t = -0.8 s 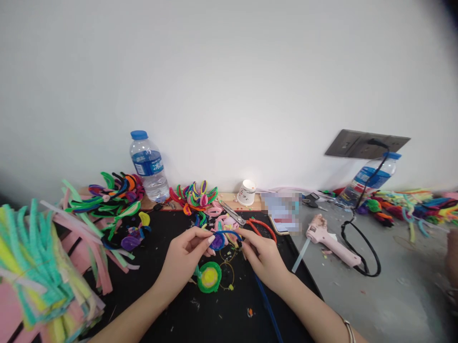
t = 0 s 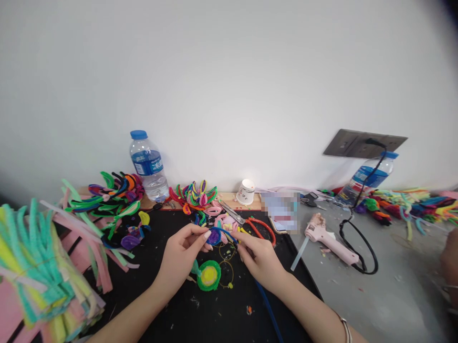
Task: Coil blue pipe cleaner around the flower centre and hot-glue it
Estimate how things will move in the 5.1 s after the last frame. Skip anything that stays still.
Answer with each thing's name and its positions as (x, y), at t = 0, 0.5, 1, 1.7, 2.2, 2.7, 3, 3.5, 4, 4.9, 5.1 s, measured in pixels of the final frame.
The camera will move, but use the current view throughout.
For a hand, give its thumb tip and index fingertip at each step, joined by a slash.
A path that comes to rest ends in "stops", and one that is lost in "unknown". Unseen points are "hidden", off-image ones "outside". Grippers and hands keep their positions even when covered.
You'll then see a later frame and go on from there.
purple coil with blue pipe cleaner: (214, 236) (214, 237) (215, 237) (214, 237) (216, 238) (216, 239) (216, 239) (217, 240) (217, 241) (223, 253) (224, 255)
left hand: (210, 233)/(208, 234) (211, 234)/(209, 235) (211, 234)/(209, 235) (210, 234)/(209, 236) (210, 236)/(209, 238) (211, 237)/(208, 241) (211, 237)/(210, 242) (211, 239)/(211, 242) (212, 238)/(211, 243) (221, 245)/(216, 250) (223, 247)/(218, 251)
right hand: (240, 245)/(229, 235) (239, 247)/(228, 235) (239, 246)/(227, 233) (235, 254)/(223, 237) (232, 257)/(222, 241) (231, 261)/(221, 245) (230, 262)/(221, 245) (229, 263)/(220, 246) (228, 264)/(220, 245) (230, 263)/(226, 242) (228, 267)/(224, 245)

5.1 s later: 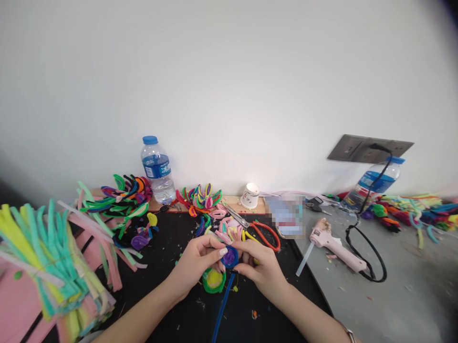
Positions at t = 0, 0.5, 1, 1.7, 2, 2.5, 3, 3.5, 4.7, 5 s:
right hand: (234, 270)/(230, 248) (231, 269)/(234, 252) (232, 272)/(237, 255) (230, 274)/(235, 255) (229, 276)/(234, 256) (230, 280)/(235, 254) (230, 281)/(235, 257) (230, 277)/(237, 256) stops

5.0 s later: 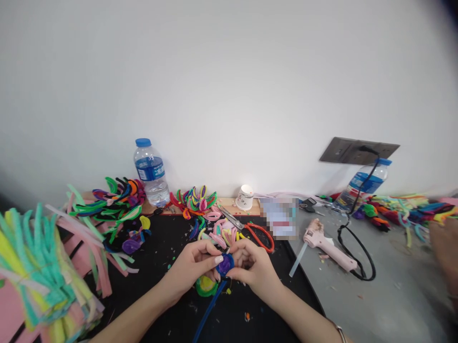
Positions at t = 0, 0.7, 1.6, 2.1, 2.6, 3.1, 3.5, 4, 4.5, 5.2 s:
purple coil with blue pipe cleaner: (225, 265) (217, 247) (217, 244) (216, 245) (216, 246) (217, 245) (216, 245) (220, 247) (220, 249) (221, 251)
left hand: (224, 258)/(217, 259) (215, 243)/(207, 246) (216, 242)/(206, 246) (217, 243)/(206, 248) (217, 244)/(207, 246) (217, 243)/(206, 247) (214, 242)/(205, 244) (218, 246)/(209, 248) stops
right hand: (223, 277)/(230, 256) (226, 268)/(228, 244) (229, 262)/(220, 246) (229, 264)/(220, 248) (229, 264)/(221, 248) (228, 264)/(220, 248) (236, 255)/(226, 241) (237, 256)/(227, 247) (237, 254)/(228, 252) (239, 252)/(235, 259)

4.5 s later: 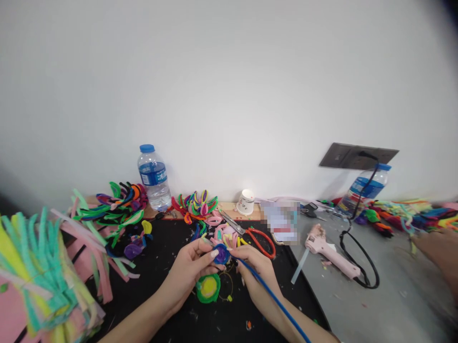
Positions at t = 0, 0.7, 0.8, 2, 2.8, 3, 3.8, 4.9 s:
purple coil with blue pipe cleaner: (221, 254) (223, 257) (223, 257) (226, 270) (219, 254) (217, 250) (217, 253) (219, 254)
pink hot glue gun: (324, 248) (324, 248) (324, 248) (324, 248) (324, 248) (319, 243) (317, 223) (256, 247)
left hand: (218, 252)/(210, 254) (221, 252)/(212, 256) (221, 252)/(212, 255) (228, 266)/(225, 261) (221, 251)/(218, 246) (217, 248)/(215, 241) (218, 250)/(215, 245) (219, 251)/(217, 246)
right hand: (238, 260)/(229, 258) (240, 258)/(236, 264) (240, 258)/(236, 265) (236, 253)/(238, 259) (260, 245)/(258, 246) (323, 250)/(318, 236) (303, 229)/(303, 228) (252, 257)/(255, 259)

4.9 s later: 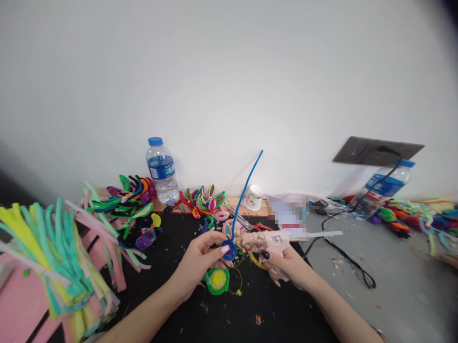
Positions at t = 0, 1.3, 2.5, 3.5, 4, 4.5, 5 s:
purple coil with blue pipe cleaner: (229, 250) (227, 247) (229, 251) (229, 250) (226, 246) (228, 250) (237, 267)
pink hot glue gun: (268, 244) (268, 244) (269, 244) (287, 232) (323, 246) (338, 237) (339, 245)
left hand: (230, 247)/(227, 241) (228, 245)/(224, 239) (231, 247)/(227, 242) (230, 246)/(227, 242) (227, 244)/(221, 242) (229, 246)/(223, 244) (239, 263)/(231, 261)
right hand: (263, 254)/(264, 255) (263, 252)/(263, 254) (264, 252)/(262, 252) (276, 240)/(279, 247) (325, 257)/(324, 246) (310, 241)/(304, 232) (243, 235)/(241, 237)

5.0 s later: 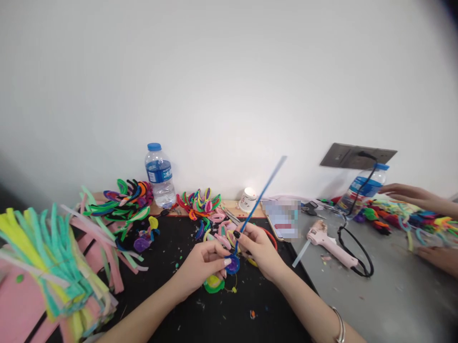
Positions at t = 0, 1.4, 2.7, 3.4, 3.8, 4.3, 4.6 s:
purple coil with blue pipe cleaner: (233, 264) (235, 265) (229, 258) (226, 253) (225, 252) stops
left hand: (234, 261)/(226, 259) (234, 258)/(232, 253) (229, 251)/(226, 249) (226, 247)/(224, 245) (223, 245)/(222, 243) stops
right hand: (238, 233)/(236, 236) (243, 234)/(244, 241) (244, 236)/(246, 245) (242, 240)/(244, 250) (240, 243)/(243, 252) (237, 247)/(238, 256) (236, 246)/(238, 255)

